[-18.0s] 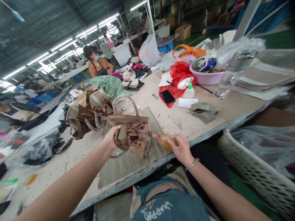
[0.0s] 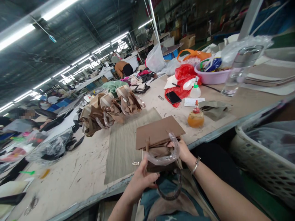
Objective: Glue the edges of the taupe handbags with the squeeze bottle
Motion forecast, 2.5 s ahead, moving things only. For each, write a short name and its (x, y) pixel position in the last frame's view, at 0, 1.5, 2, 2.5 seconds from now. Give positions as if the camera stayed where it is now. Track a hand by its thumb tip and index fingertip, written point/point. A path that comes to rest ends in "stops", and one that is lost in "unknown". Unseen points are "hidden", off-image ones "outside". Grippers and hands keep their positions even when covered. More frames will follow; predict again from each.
left hand: (156, 172)/(151, 155) (167, 155)/(168, 150) unknown
right hand: (168, 142)/(169, 141) (171, 152)/(167, 149) (172, 153)/(175, 160) (172, 152)/(172, 156)

